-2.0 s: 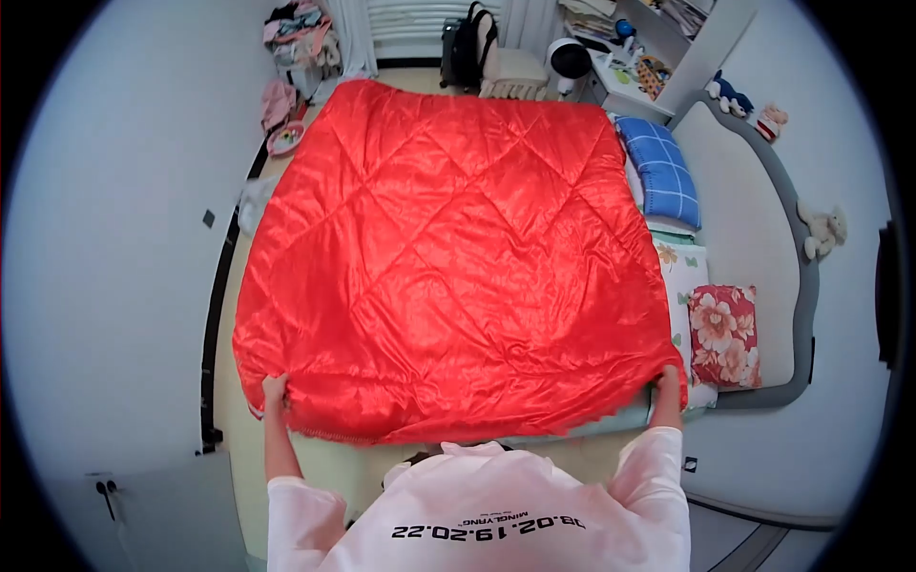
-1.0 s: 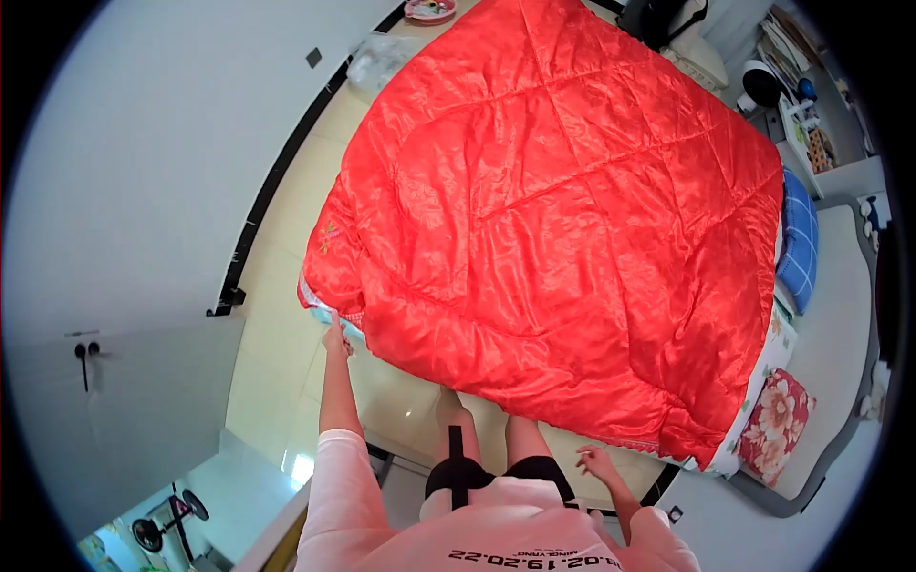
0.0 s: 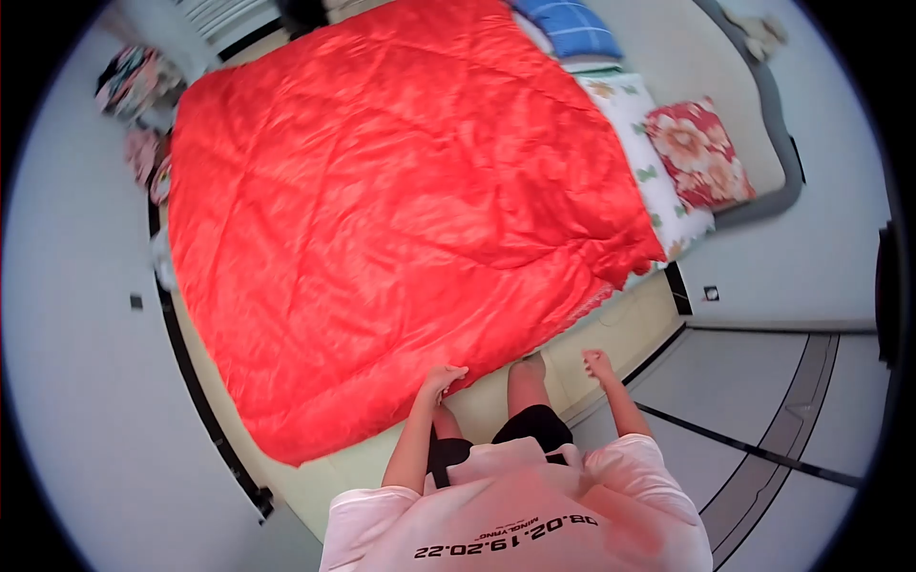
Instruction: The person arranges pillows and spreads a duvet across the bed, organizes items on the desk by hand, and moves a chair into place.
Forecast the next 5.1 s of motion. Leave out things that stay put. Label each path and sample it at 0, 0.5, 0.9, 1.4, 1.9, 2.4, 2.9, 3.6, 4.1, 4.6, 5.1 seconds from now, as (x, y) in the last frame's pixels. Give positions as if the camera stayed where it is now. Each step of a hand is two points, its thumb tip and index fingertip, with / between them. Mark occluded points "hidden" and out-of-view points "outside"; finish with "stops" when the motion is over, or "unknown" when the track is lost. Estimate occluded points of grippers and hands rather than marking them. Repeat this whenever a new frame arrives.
red satin duvet: (394, 214) (445, 174) (573, 164) (569, 188) (530, 180) (459, 191) (495, 198) (442, 241) (364, 233) (313, 233) (313, 233)
keys with red tag: hidden hidden hidden hidden hidden hidden hidden hidden (445, 460) (337, 536) (193, 501)
left hand: (460, 367)/(458, 375) (535, 319)/(527, 307) (612, 308)/(607, 311) (594, 345)/(585, 345) (598, 307)/(595, 312) (585, 274)/(567, 285) (623, 280)/(614, 285) (541, 347)/(541, 350) (431, 454)/(432, 447) (309, 518)/(312, 511) (177, 477)/(180, 473)
right hand: (585, 348)/(587, 355) (645, 227)/(633, 227) (788, 186)/(791, 179) (750, 239)/(757, 242) (730, 225)/(737, 216) (640, 293)/(641, 292) (689, 268)/(687, 268) (575, 290)/(576, 269) (456, 383)/(453, 372) (318, 475)/(312, 467) (224, 427)/(230, 430)

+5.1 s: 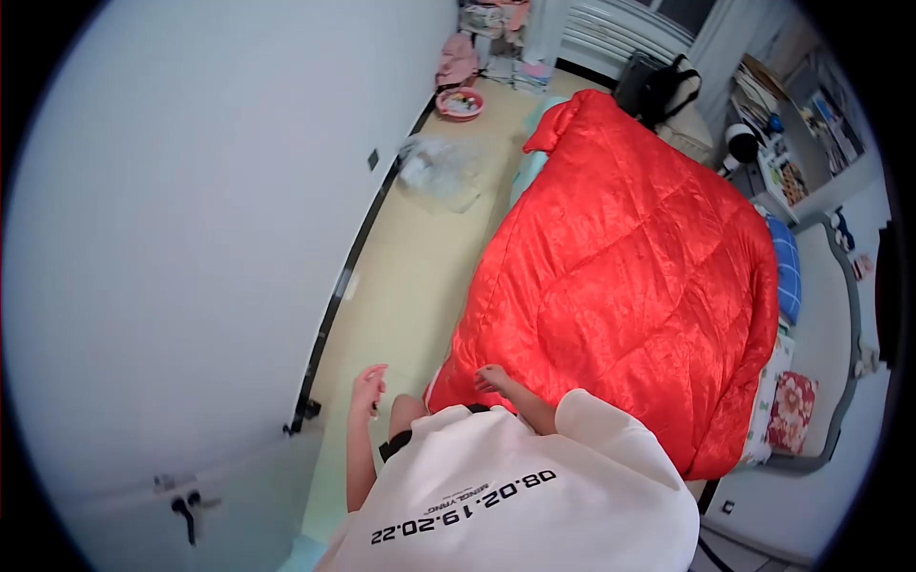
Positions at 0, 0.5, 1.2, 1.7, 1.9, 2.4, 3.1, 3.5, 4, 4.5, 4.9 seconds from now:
red satin duvet: (630, 279) (630, 279) (630, 279) (641, 227) (613, 204) (604, 202) (632, 237) (645, 269) (661, 281) stops
keys with red tag: (374, 408) (376, 192) hidden hidden hidden hidden hidden hidden (676, 95) (749, 162) (775, 179)
left hand: (383, 372)/(388, 370) (401, 177)/(403, 182) (536, 112)/(526, 114) (567, 88)/(563, 94) (555, 54)/(556, 56) (556, 50)/(557, 53) (565, 68)/(564, 73) (602, 75)/(600, 80) (684, 108)/(682, 109) (754, 162)/(754, 166) (768, 199)/(768, 200)
right hand: (477, 369)/(474, 375) (458, 211)/(456, 218) (552, 132)/(549, 134) (548, 125)/(542, 130) (545, 112)/(537, 121) (549, 111)/(547, 118) (535, 125)/(527, 131) (569, 117)/(559, 119) (636, 131)/(633, 131) (728, 163)/(726, 166) (718, 177)/(715, 177)

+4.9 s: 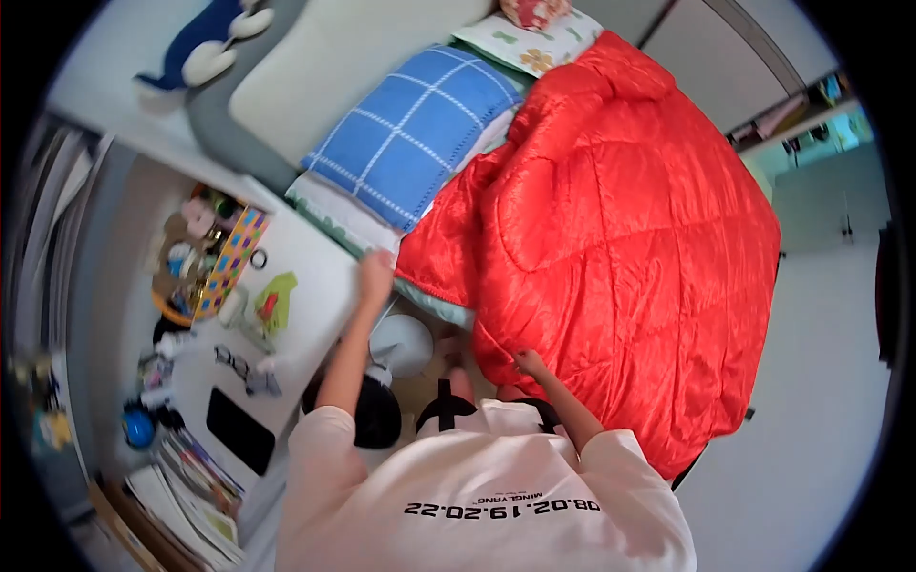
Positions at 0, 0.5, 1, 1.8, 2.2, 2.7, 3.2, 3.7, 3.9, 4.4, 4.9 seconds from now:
red satin duvet: (630, 250) (631, 237) (582, 236) (642, 267) (623, 261) (610, 225) (578, 217) (603, 224) (592, 240) (583, 278) (586, 283)
left hand: (389, 266)/(389, 264) (459, 227)/(451, 212) (150, 203)/(132, 185) (388, 430)/(412, 431) (427, 404)/(444, 396) (427, 277)/(420, 250) (414, 253)/(401, 229) (410, 265)/(399, 246) (412, 255)/(402, 232) (422, 265)/(417, 240) (415, 253)/(414, 231)
right hand: (513, 357)/(512, 360) (509, 363)/(548, 331) (368, 267)/(382, 228) (556, 241)/(566, 226) (519, 319)/(536, 316) (497, 200)/(522, 199) (469, 143)/(476, 137) (546, 198)/(560, 199) (570, 173)/(582, 172) (538, 226)/(541, 229) (511, 291)/(514, 294)

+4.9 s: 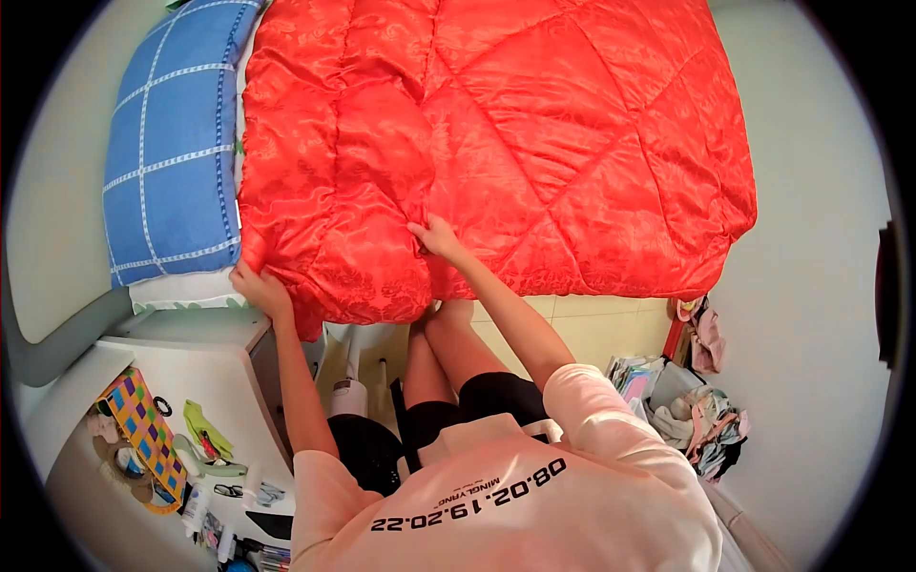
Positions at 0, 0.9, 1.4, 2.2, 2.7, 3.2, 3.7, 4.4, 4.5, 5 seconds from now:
red satin duvet: (501, 136) (537, 104) (627, 130) (643, 149) (407, 103) stops
black and white pedestal fan: (358, 455) (358, 455) (358, 455) (358, 455) (358, 455) (358, 455) (358, 455) (344, 458) (335, 447) (334, 438)
left hand: (263, 272)/(240, 253) (398, 262)/(389, 229) (597, 273)/(611, 250) (669, 286)/(678, 270) (648, 307)/(643, 298) (554, 425)/(544, 417) (471, 482)/(454, 482) (414, 469)/(394, 457) (405, 447)/(388, 444) (391, 447)/(388, 431)
right hand: (407, 219)/(414, 215) (440, 305)/(445, 297) (680, 292)/(672, 307) (687, 314)/(684, 317) (663, 293)/(661, 287) (555, 403)/(547, 407) (394, 480)/(380, 468) (316, 512)/(314, 489) (311, 516)/(308, 494) (292, 476)/(295, 455)

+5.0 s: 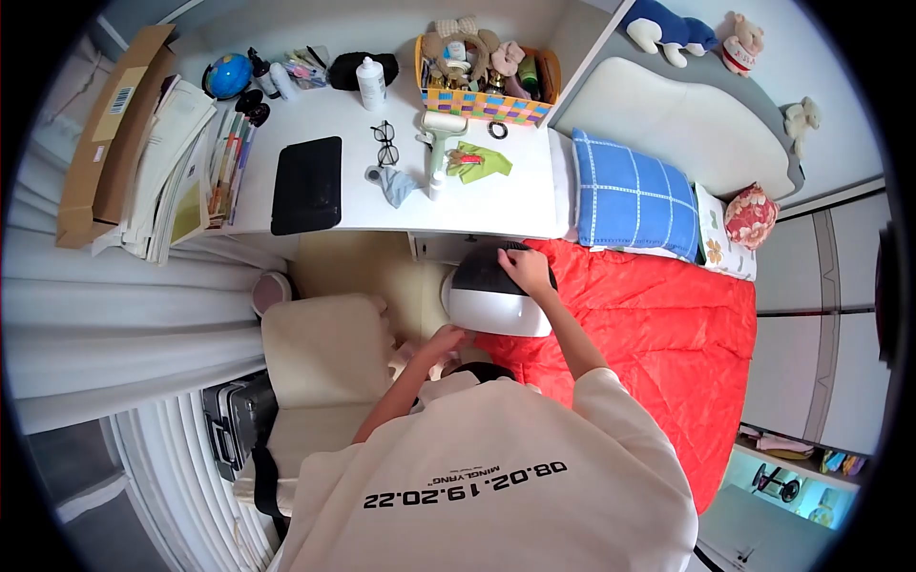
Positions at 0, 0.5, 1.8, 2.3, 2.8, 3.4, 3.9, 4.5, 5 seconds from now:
black and white pedestal fan: (501, 292) (500, 299) (532, 281) stops
pale green lint roller: (442, 134) (442, 134) (471, 92) (478, 59) (478, 59) (478, 59) (478, 59) (478, 59) (446, 100)
light blue cloth: (392, 184) (392, 184) (392, 184) (402, 187) (392, 138) (397, 116) (394, 135) (386, 138) (385, 153)
lime green cloth: (479, 162) (479, 162) (479, 162) (479, 162) (479, 162) (479, 162) (471, 163) (444, 136) (418, 136)
left hand: (465, 332)/(466, 330) (408, 300)/(414, 296) (359, 157)/(368, 155) (395, 183)/(398, 173) (380, 128)/(375, 127) (392, 94)/(391, 92) (398, 108)/(397, 105) (389, 105)/(393, 107) (408, 125)/(406, 117)
right hand: (500, 254)/(511, 263) (515, 249)/(521, 258) (490, 161)/(499, 173) (479, 168)/(494, 157) (483, 159)/(485, 145) (401, 112)/(405, 105) (484, 142)/(483, 141) (455, 135)/(458, 133) (446, 165)/(466, 134)

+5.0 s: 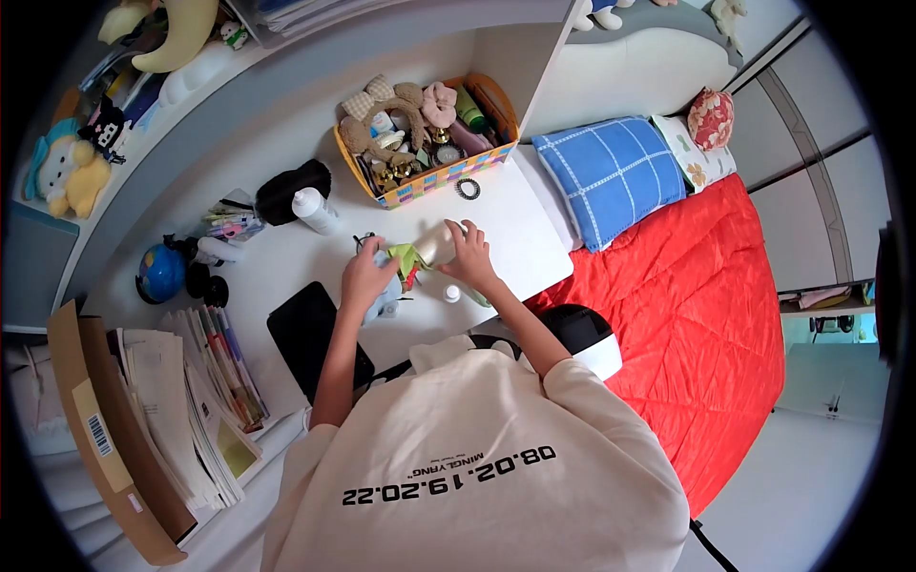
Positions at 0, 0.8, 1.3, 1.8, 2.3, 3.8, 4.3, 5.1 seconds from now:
pale green lint roller: (442, 249) (430, 231) (435, 236) stops
light blue cloth: (382, 293) (328, 288) (391, 290) (438, 268) (434, 254) (455, 256) (448, 279) (525, 190)
lime green cloth: (405, 259) (348, 238) (427, 250) (501, 228) (511, 270) (507, 266) (501, 325) (554, 240)
left hand: (392, 258)/(382, 246) (324, 238)/(323, 225) (404, 244)/(415, 228) (437, 227)/(440, 222) (392, 206)/(408, 195) (405, 266)/(401, 248) (430, 265)/(427, 270) (416, 272)/(427, 271)
right hand: (445, 267)/(449, 225) (448, 245)/(447, 217) (436, 237)/(432, 213) (502, 231)/(506, 225) (512, 254)/(521, 261) (488, 263)/(490, 252) (461, 271)/(460, 274) (521, 203)/(529, 197)

